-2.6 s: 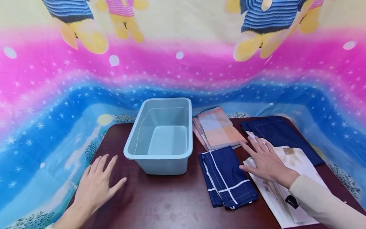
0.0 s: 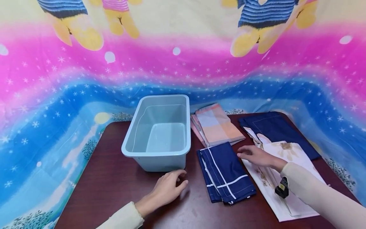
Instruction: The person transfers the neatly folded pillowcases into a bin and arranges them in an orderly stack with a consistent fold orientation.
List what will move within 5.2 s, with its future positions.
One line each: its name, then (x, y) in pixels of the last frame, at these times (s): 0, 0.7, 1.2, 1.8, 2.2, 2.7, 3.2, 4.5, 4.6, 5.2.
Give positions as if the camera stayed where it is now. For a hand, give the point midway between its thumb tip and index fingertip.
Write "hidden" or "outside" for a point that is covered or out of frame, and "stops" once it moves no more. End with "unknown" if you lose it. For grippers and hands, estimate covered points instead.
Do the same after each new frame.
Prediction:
left hand: (188, 178) (204, 173) (207, 167) (207, 166) (208, 167) (206, 166) (213, 165) stops
right hand: (239, 154) (238, 151) (236, 156) (237, 165) stops

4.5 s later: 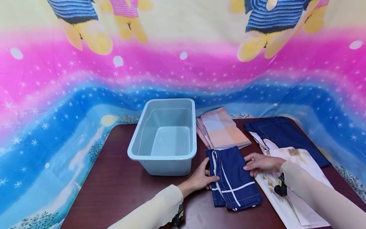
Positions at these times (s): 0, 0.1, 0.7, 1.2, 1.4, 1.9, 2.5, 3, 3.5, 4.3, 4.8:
navy pillowcase with white stripes: (233, 177) (233, 177) (232, 177) (233, 176) (232, 176) (232, 170) (235, 166) (227, 160) (211, 153) (193, 138) (185, 131)
left hand: (218, 167) (218, 167) (218, 168) (216, 170) (217, 168) (218, 162) (220, 159) (209, 150) (194, 140) (176, 128) (169, 123)
right hand: (244, 169) (244, 169) (243, 170) (243, 168) (243, 165) (249, 158) (252, 152) (248, 147) (231, 140) (213, 127) (205, 122)

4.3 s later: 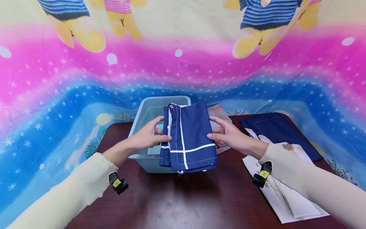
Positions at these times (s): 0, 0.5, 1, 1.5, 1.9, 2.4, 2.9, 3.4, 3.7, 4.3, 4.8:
navy pillowcase with white stripes: (189, 137) (181, 130) (173, 126) (168, 122) (164, 117) (164, 116) (163, 119) (163, 123) (165, 124) (166, 128) (173, 139)
left hand: (172, 127) (165, 122) (158, 117) (155, 113) (153, 107) (153, 107) (153, 112) (156, 116) (158, 117) (160, 121) (161, 120)
right hand: (209, 125) (201, 120) (193, 116) (188, 112) (185, 108) (183, 107) (180, 110) (179, 114) (179, 116) stops

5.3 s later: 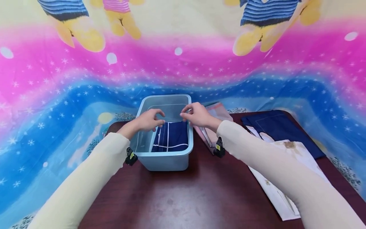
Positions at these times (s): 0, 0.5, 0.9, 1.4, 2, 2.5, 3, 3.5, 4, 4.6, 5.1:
pink and peach checked pillowcase: (219, 113) (219, 113) (219, 113) (219, 113) (219, 113) (219, 113) (219, 113) (219, 113) (218, 127) (220, 131) (223, 138)
left hand: (167, 119) (174, 119) (183, 119) (199, 119) (220, 130) (227, 144) (222, 147) (217, 149) (214, 149) (213, 148) (211, 146)
right hand: (182, 115) (198, 116) (209, 117) (218, 119) (229, 120) (235, 122) (238, 126) (241, 128) (243, 127) (241, 138) (245, 142)

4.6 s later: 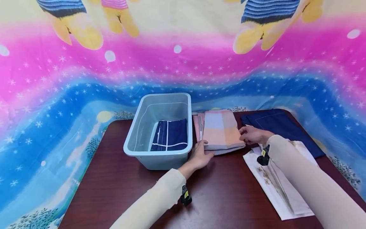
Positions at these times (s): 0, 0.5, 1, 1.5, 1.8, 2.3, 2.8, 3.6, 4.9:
pink and peach checked pillowcase: (220, 130) (222, 138) (225, 144) (228, 152) stops
right hand: (241, 137) (245, 142) (244, 145) stops

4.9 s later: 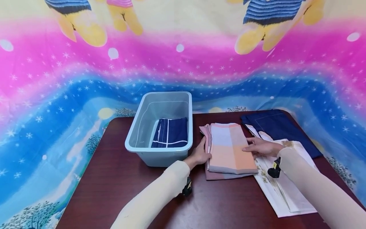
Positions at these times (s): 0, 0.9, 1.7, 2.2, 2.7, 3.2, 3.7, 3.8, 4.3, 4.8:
pink and peach checked pillowcase: (229, 150) (235, 148) (239, 144) (240, 140) (240, 137) (229, 130) (216, 126) (214, 125) (205, 123) (198, 122)
left hand: (210, 146) (213, 144) (215, 140) (217, 135) (215, 129) (203, 120) (191, 115) (189, 115) (180, 113) (175, 112)
right hand: (245, 144) (250, 137) (256, 132) (258, 129) (258, 123) (250, 119) (237, 115) (234, 115) (225, 114) (220, 113)

